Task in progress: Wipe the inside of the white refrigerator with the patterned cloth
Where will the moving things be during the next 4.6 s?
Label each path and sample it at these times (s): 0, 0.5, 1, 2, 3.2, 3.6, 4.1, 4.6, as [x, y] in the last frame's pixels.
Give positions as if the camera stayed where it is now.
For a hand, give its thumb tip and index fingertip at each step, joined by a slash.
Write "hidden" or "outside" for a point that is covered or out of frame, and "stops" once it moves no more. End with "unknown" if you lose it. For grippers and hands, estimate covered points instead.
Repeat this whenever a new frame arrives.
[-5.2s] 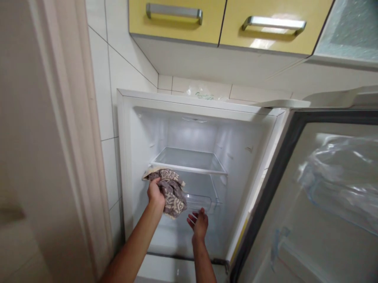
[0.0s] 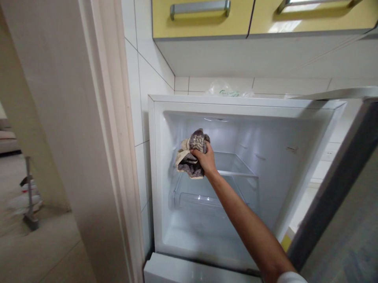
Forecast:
patterned gray and cream cloth: [191, 155] [179, 143] [185, 136] [232, 131] [199, 148] [190, 148] [184, 158] [181, 138]
right hand: [191, 149]/[197, 141] [177, 143]/[180, 130] [183, 136]/[184, 127] [233, 128]/[232, 125] [192, 143]/[192, 144] [185, 147]/[183, 146] [181, 154]/[175, 147] [189, 127]/[194, 118]

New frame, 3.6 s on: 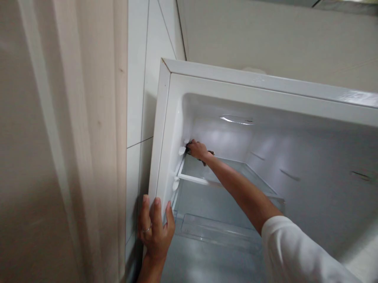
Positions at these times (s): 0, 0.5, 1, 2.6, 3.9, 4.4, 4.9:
patterned gray and cream cloth: [195, 151] [192, 165] [197, 140] [255, 134] [197, 144] [296, 185] [266, 157]
right hand: [190, 150]/[187, 148] [189, 161]/[181, 150] [211, 126]/[217, 114] [273, 128]/[276, 125] [207, 132]/[214, 118] [303, 181]/[327, 173] [265, 153]/[261, 147]

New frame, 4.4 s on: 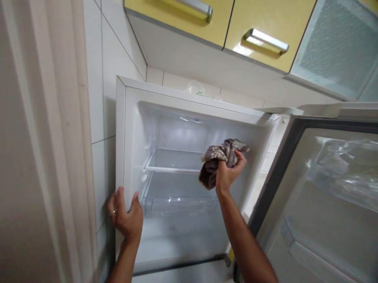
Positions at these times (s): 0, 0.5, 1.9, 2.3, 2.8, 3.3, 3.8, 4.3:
patterned gray and cream cloth: [220, 160] [214, 146] hidden [192, 154] [213, 156] [204, 154] [200, 155] [182, 156]
left hand: [137, 192]/[121, 187] [138, 195]/[120, 191] [138, 194]/[122, 192] [137, 195]/[121, 191] [137, 195]/[121, 192] [137, 196]/[121, 193] [137, 198]/[122, 196] [138, 196]/[125, 193]
right hand: [222, 156]/[233, 150] [213, 144]/[211, 140] unknown

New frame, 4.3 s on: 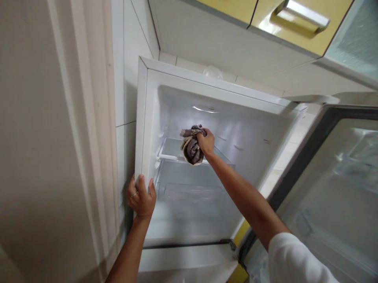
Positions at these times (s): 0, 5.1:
white refrigerator door: [328, 200] [241, 185]

